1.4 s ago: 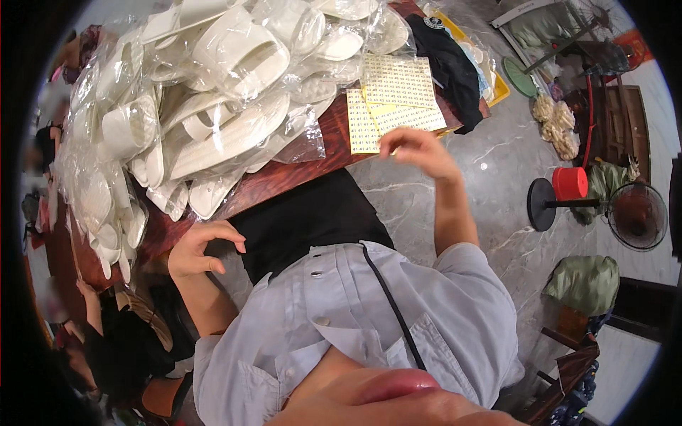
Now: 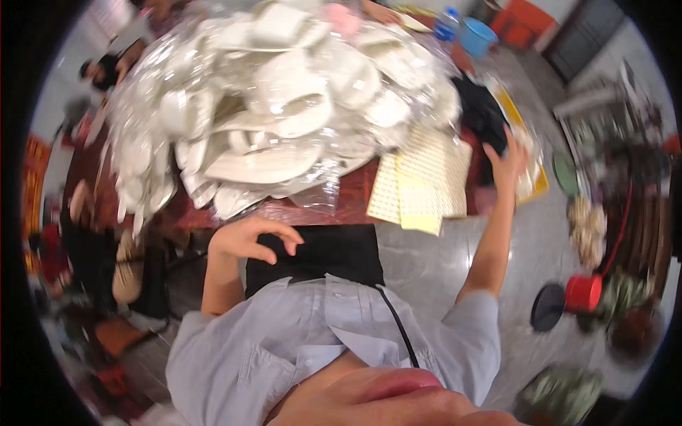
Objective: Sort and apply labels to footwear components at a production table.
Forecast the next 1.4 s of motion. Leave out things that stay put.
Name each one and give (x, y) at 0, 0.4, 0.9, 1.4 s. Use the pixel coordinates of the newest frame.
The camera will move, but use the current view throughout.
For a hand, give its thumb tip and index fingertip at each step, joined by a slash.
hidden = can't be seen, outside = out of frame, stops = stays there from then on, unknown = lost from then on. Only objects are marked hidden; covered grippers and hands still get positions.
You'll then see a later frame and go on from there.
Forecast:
black cloth: (483, 119) (490, 140) stops
left hand: (278, 267)/(301, 242) (302, 260)/(323, 239) (269, 263)/(287, 242) (243, 270)/(265, 246)
right hand: (486, 148)/(505, 130) (438, 195)/(447, 174) (432, 195)/(438, 172) (421, 193)/(430, 172)

